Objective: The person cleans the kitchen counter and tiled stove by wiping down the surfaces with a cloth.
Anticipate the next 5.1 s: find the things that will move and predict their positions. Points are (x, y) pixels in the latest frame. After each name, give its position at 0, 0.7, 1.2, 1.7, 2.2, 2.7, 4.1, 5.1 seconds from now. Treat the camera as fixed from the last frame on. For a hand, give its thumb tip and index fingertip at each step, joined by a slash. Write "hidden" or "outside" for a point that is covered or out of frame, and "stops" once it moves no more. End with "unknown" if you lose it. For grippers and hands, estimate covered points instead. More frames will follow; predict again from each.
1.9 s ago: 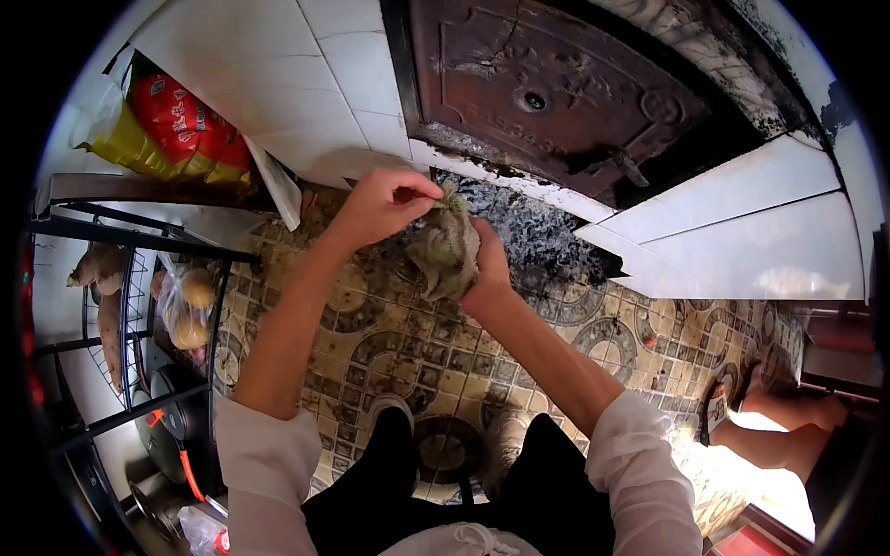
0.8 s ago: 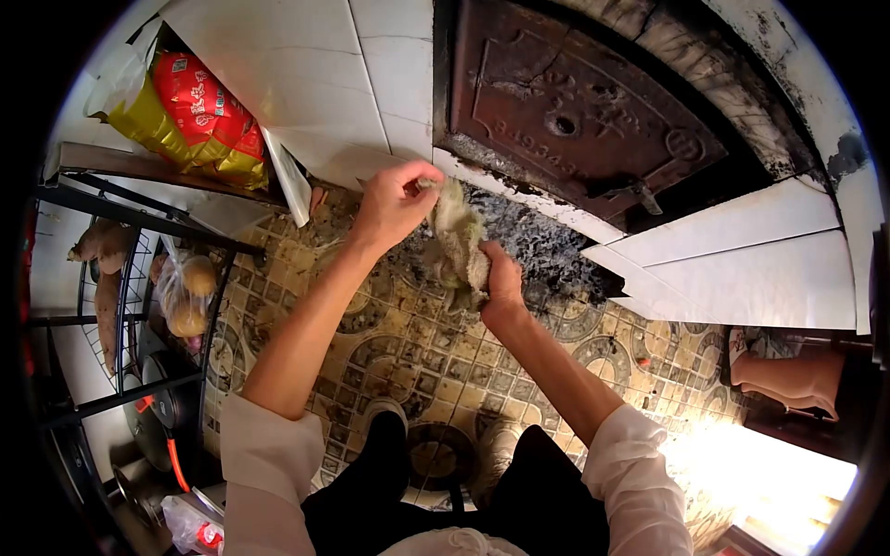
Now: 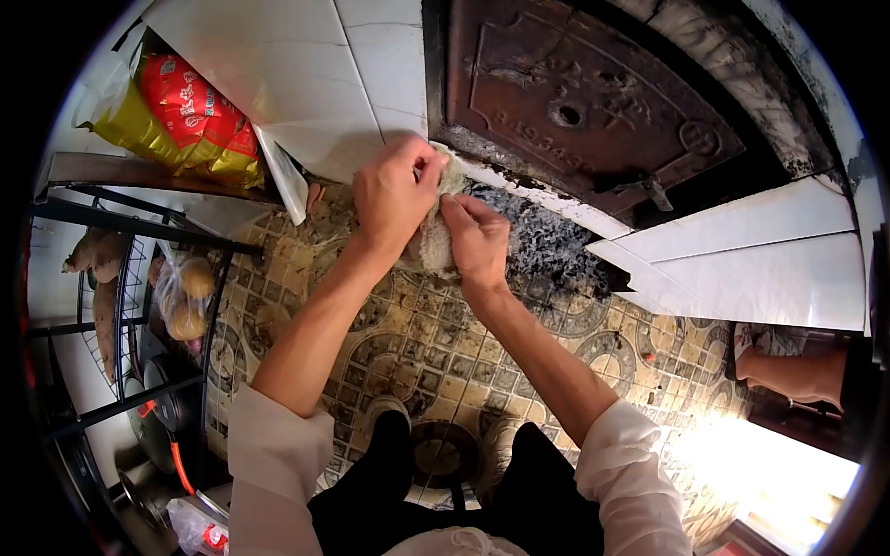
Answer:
dirty grey-green cleaning cloth: (437, 222) (446, 228) (442, 225) (452, 234) stops
left hand: (444, 162)/(431, 165) (461, 166)/(445, 174) (448, 167)/(432, 171) (464, 173)/(452, 179) (457, 168)/(444, 179) (463, 170)/(452, 180) (455, 172)/(444, 178) (465, 176)/(450, 178)
right hand: (446, 199)/(436, 209) (455, 206)/(444, 208) (450, 206)/(440, 214) (458, 208)/(448, 215) (461, 208)/(452, 216) (462, 208)/(452, 214) (470, 203)/(462, 210) (471, 194)/(460, 215)

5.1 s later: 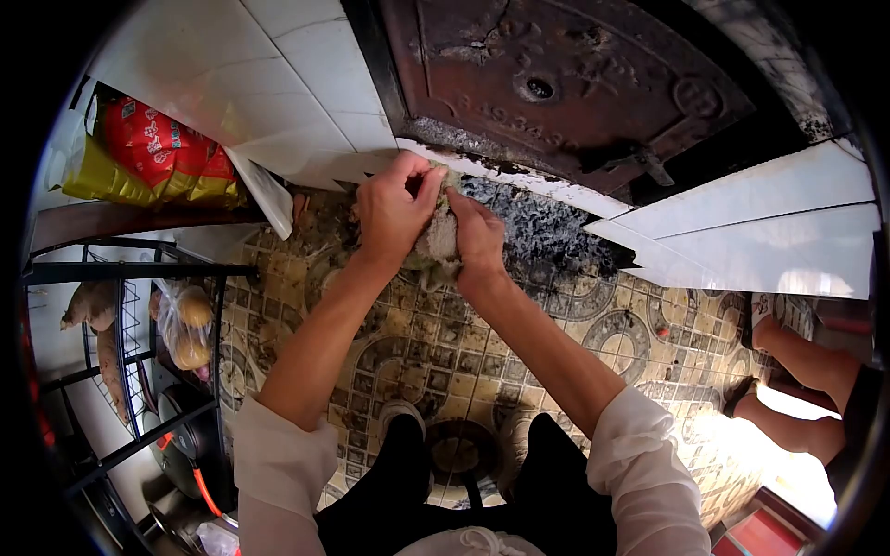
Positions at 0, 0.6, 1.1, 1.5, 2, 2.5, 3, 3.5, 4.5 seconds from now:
dirty grey-green cleaning cloth: (439, 229) (441, 228) (435, 230) (425, 229) (456, 230) (452, 229) (470, 234) (471, 233) (432, 233)
left hand: (441, 170)/(425, 174) (441, 167)/(427, 171) (437, 169)/(423, 173) (415, 171)/(406, 172) (448, 168)/(438, 178) (437, 170)/(428, 178) (460, 176)/(453, 181) (458, 175)/(452, 186) (422, 166)/(408, 177)
right hand: (451, 187)/(443, 211) (453, 186)/(445, 208) (448, 188)/(440, 211) (438, 192)/(432, 207) (463, 194)/(454, 205) (460, 199)/(454, 208) (473, 200)/(466, 210) (478, 201)/(470, 210) (445, 201)/(434, 206)

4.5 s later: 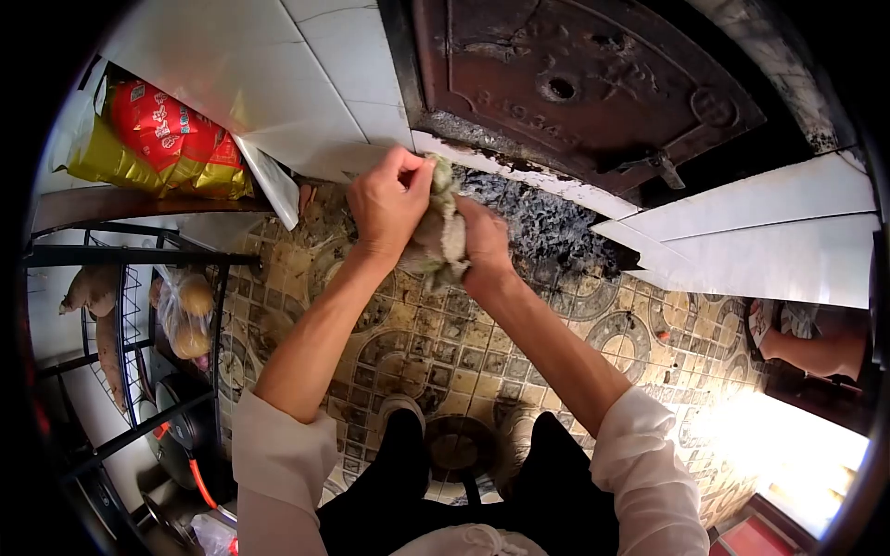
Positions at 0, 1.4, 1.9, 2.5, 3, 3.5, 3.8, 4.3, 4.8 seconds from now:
dirty grey-green cleaning cloth: (442, 227) (498, 237) (516, 244) (520, 244) (536, 243) (523, 245) (518, 242) (540, 246) (528, 239)
left hand: (435, 160)/(421, 170) (503, 172)/(485, 179) (524, 181)/(512, 189) (528, 181)/(513, 191) (544, 185)/(528, 194) (532, 182)/(518, 193) (526, 180)/(513, 188) (547, 184)/(535, 192) (538, 181)/(525, 187)
right hand: (456, 196)/(445, 201) (505, 199)/(488, 214) (526, 202)/(513, 217) (529, 202)/(524, 223) (540, 199)/(533, 220) (533, 205)/(527, 225) (528, 198)/(524, 223) (547, 199)/(532, 210) (540, 196)/(528, 210)

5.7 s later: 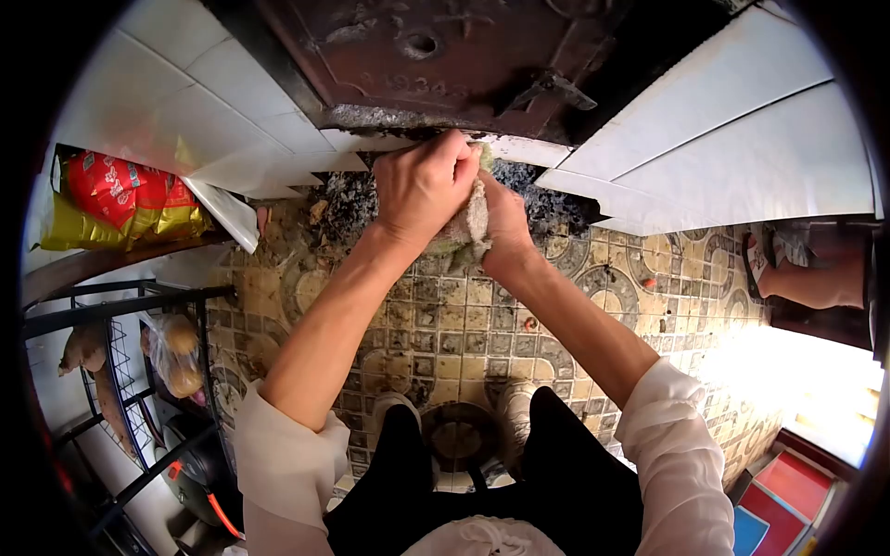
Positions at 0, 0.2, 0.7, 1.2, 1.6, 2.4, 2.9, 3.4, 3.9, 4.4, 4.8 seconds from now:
dirty grey-green cleaning cloth: (473, 213) (428, 216) (448, 222) (463, 220) (454, 222) (491, 214) (503, 213) (494, 212) (466, 292) (466, 289) (499, 228)
left hand: (467, 146)/(457, 157) (415, 153)/(407, 160) (444, 153)/(426, 166) (449, 155)/(442, 168) (447, 155)/(436, 166) (491, 153)/(476, 160) (501, 154)/(489, 159) (478, 155)/(473, 163) (437, 220)/(428, 229) (445, 248)/(437, 246) (477, 200)/(473, 190)
right hand: (467, 168)/(454, 180) (435, 168)/(424, 186) (448, 177)/(438, 190) (464, 181)/(453, 196) (460, 180)/(445, 188) (506, 173)/(485, 180) (512, 160)/(485, 171) (510, 162)/(488, 175) (452, 255)/(449, 257) (465, 258)/(462, 269) (508, 193)/(507, 211)

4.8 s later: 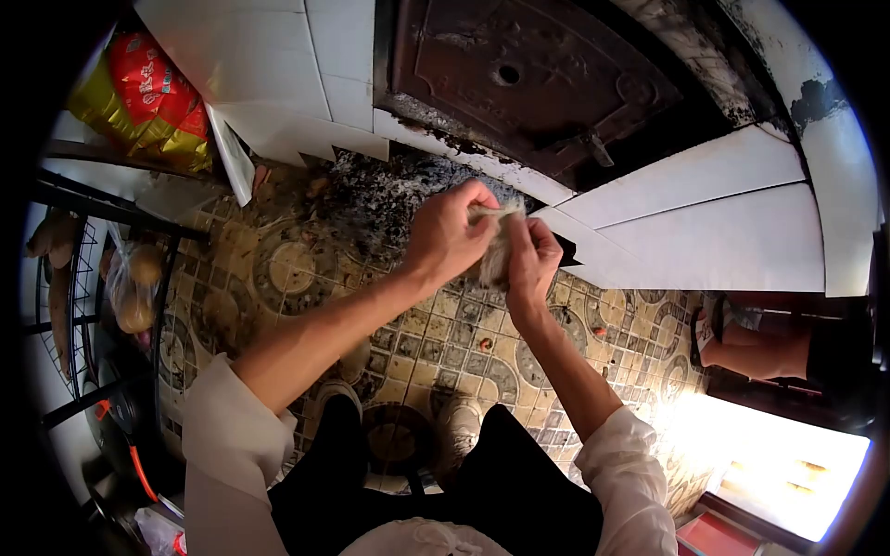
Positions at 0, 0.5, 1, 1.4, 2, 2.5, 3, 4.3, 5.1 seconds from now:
dirty grey-green cleaning cloth: (498, 243) (502, 213) (501, 217) (526, 208) (513, 214) (530, 213) (488, 206) (414, 282) (280, 107)
left hand: (489, 214)/(488, 205) (494, 207)/(488, 197) (494, 210)/(488, 201) (517, 204)/(510, 196) (508, 193)/(499, 193) (528, 186)/(509, 184) (492, 169)/(469, 184) (414, 283)/(410, 247) (302, 124)/(257, 107)
right hand: (513, 216)/(506, 232) (521, 188)/(515, 201) (519, 190)/(518, 199) (544, 187)/(538, 197) (538, 182)/(536, 189) (556, 189)/(550, 199) (512, 173)/(503, 182) (443, 266)/(422, 266) (530, 451)/(498, 422)

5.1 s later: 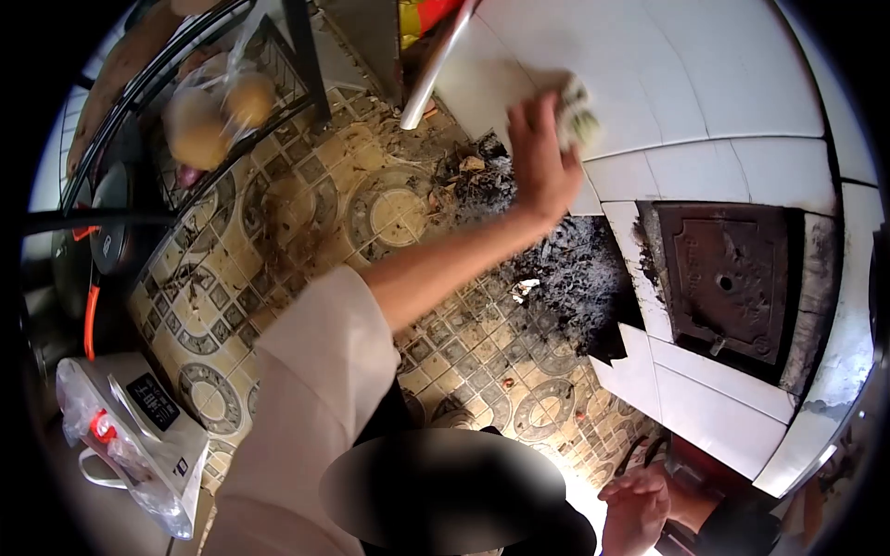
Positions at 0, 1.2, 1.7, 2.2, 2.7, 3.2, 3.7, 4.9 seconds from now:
dirty grey-green cleaning cloth: (574, 118) (479, 102) (496, 154) (560, 314) (644, 443) (702, 382) (718, 385) (659, 361)
left hand: (573, 148)/(559, 96) (488, 93)/(476, 57) (508, 120)/(493, 126) (582, 304)/(568, 299) (646, 454)/(640, 427) (623, 403)/(632, 388) (608, 376)/(614, 365) (575, 344)/(575, 334)
right hand: (648, 500)/(630, 481) (652, 515)/(630, 503) (651, 523)/(637, 511) (646, 529)/(638, 518) (639, 453)/(653, 436) (690, 386)/(715, 393) (705, 378)/(726, 392) (643, 363)/(670, 364)

